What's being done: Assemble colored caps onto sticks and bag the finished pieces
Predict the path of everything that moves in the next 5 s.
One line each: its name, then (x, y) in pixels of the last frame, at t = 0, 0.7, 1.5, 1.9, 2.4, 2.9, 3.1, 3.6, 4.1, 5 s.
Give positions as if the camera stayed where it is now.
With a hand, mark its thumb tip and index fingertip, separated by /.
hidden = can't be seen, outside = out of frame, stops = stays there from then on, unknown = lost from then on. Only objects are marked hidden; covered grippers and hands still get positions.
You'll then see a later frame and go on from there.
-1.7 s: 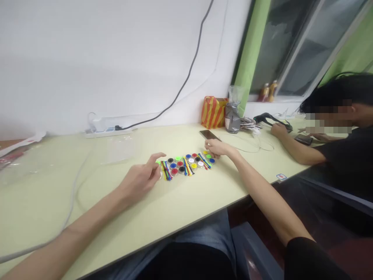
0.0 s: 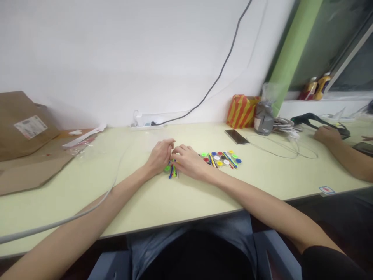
white round cap: hidden hidden hidden hidden hidden hidden hidden (171, 144) (176, 146) (177, 151)
white plastic stick: (174, 171) (174, 171) (174, 171) (174, 171) (174, 171) (172, 171) (171, 168) (179, 144) (185, 146) (175, 150)
left hand: (171, 148)/(175, 143) (160, 149)/(171, 137) (171, 156)/(171, 159) (173, 157)/(169, 161) (171, 156)/(168, 160) (171, 155)/(170, 159) (168, 145)/(172, 145) (177, 144)/(174, 144) (184, 149)/(182, 147) (185, 154)/(184, 156)
right hand: (173, 162)/(170, 162) (181, 160)/(175, 159) (182, 162)/(178, 161) (178, 165)/(178, 166) (176, 167)/(177, 169) (174, 168)/(173, 170) (174, 163)/(172, 166) (187, 144)/(186, 148) (185, 144)/(182, 146) (184, 147)/(178, 151)

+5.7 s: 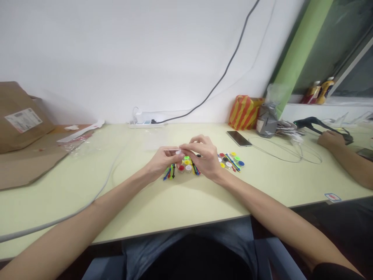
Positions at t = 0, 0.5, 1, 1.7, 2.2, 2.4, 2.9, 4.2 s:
left hand: (186, 155)/(186, 159) (182, 150)/(184, 158) (184, 150)/(187, 160) (185, 149)/(190, 155) (186, 150)/(190, 155) (185, 150)/(188, 157) (185, 150)/(188, 156) (186, 155)/(183, 167)
right hand: (184, 148)/(179, 148) (186, 154)/(172, 148) (182, 152)/(175, 147) (185, 150)/(181, 147) (185, 150)/(182, 150) (185, 150)/(183, 152) (186, 150)/(184, 152) (186, 156)/(180, 156)

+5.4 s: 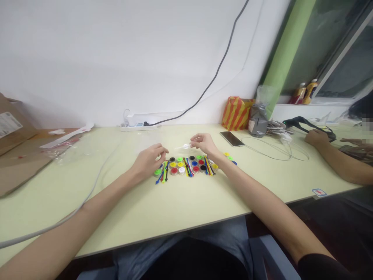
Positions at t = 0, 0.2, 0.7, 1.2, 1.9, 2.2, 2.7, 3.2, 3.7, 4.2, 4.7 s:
blue round cap: (160, 166) (160, 166) hidden hidden (159, 162) (159, 162) (162, 158) (165, 154) (173, 155) (171, 155) (170, 152)
blue plastic stick: (160, 175) (160, 175) (160, 175) (160, 175) (160, 175) (160, 175) (162, 172) (174, 145) (168, 151) (168, 155) (167, 158)
left hand: (166, 154)/(169, 155) (163, 154)/(168, 155) (164, 164)/(162, 166) (162, 163)/(163, 165) (162, 165)/(161, 166) (161, 165)/(162, 166) (161, 161)/(160, 164) (172, 154)/(166, 153) (182, 158)/(178, 158) (179, 157)/(177, 156) (175, 156)/(174, 152)
right hand: (191, 144)/(191, 142) (194, 145)/(193, 141) (185, 149)/(180, 148) (166, 170)/(164, 173) (166, 170)/(164, 172) (163, 173)/(163, 176) (164, 167)/(162, 171) (182, 145)/(179, 148) (173, 149)/(176, 153) (172, 153)/(176, 149) (174, 150)/(177, 156)

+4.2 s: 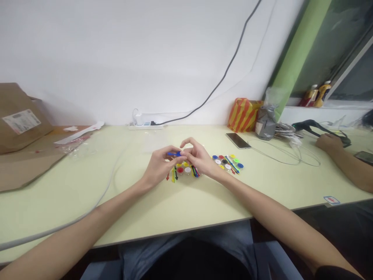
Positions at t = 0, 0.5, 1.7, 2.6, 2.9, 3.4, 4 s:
blue round cap: (178, 154) (178, 152) (178, 153) (197, 143) (198, 149) stops
blue plastic stick: (176, 154) (175, 157) (176, 156) (196, 143) (196, 149) stops
green round cap: (164, 171) (164, 171) (164, 171) (164, 171) (164, 171) (164, 162) (165, 152)
left hand: (186, 156)/(184, 155) (182, 156)/(181, 151) (177, 156)/(182, 153) (171, 150)/(177, 149) (171, 152)/(175, 154) (168, 171)/(156, 170) (168, 153)/(167, 151)
right hand: (179, 153)/(183, 149) (181, 150)/(184, 155) (182, 153)/(183, 158) (205, 138)/(201, 138) (206, 146)/(203, 142) (206, 146)/(203, 146) (172, 164)/(170, 167)

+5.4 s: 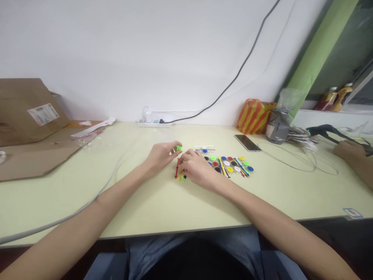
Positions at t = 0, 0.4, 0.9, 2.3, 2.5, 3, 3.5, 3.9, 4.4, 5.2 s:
green round cap: (178, 149) (179, 146) (178, 146) (185, 147) (186, 147) (188, 148) (189, 149) (188, 149) (186, 148) (206, 148)
green plastic stick: (182, 174) (182, 173) (177, 166) (182, 146) (183, 144) (183, 146) (184, 149) (184, 149) (183, 149) (204, 149)
left hand: (181, 151)/(181, 149) (180, 149)/(181, 146) (179, 150)/(181, 146) (192, 149)/(191, 151) (191, 147)/(190, 153) (188, 146)/(191, 153) (191, 153)/(184, 164) (191, 152)/(188, 161) (190, 155)/(188, 148) (181, 150)/(185, 146)
right hand: (182, 172)/(179, 176) (182, 167)/(183, 171) (180, 161)/(180, 164) (191, 146)/(188, 147) (191, 146)/(187, 147) (189, 152)/(186, 148) (193, 148)/(185, 149) (194, 150)/(186, 149) (189, 146)/(189, 148) (204, 148)/(203, 148)

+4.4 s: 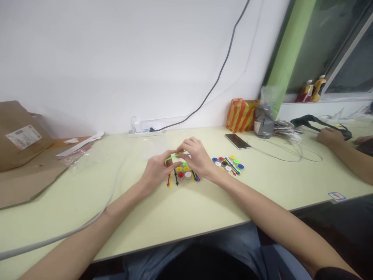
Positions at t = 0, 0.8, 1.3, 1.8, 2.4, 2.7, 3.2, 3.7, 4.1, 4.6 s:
green round cap: (175, 155) (198, 152) (198, 152) hidden hidden hidden hidden hidden hidden (197, 154)
green plastic stick: (172, 156) (195, 153) (196, 151) hidden hidden hidden hidden hidden hidden (196, 154)
black round cap: (178, 164) (178, 164) (178, 164) (178, 164) (178, 164) (178, 164) (178, 164) (178, 164) (174, 162) (170, 156)
left hand: (181, 161)/(178, 155) (171, 158)/(176, 153) (172, 158)/(177, 154) (172, 160)/(178, 155) (169, 162)/(175, 164) (170, 164)/(175, 166) (172, 165)/(181, 165) (177, 164)/(180, 165) (175, 160)/(175, 162) (173, 162)/(172, 169)
right hand: (179, 153)/(178, 154) (196, 151)/(195, 152) (198, 153)/(196, 152) (199, 152)/(196, 153) (180, 164)/(180, 165) (177, 169)/(178, 170) (179, 159)/(181, 162) (181, 156)/(182, 161) (180, 158)/(181, 162) (173, 172)/(176, 178)

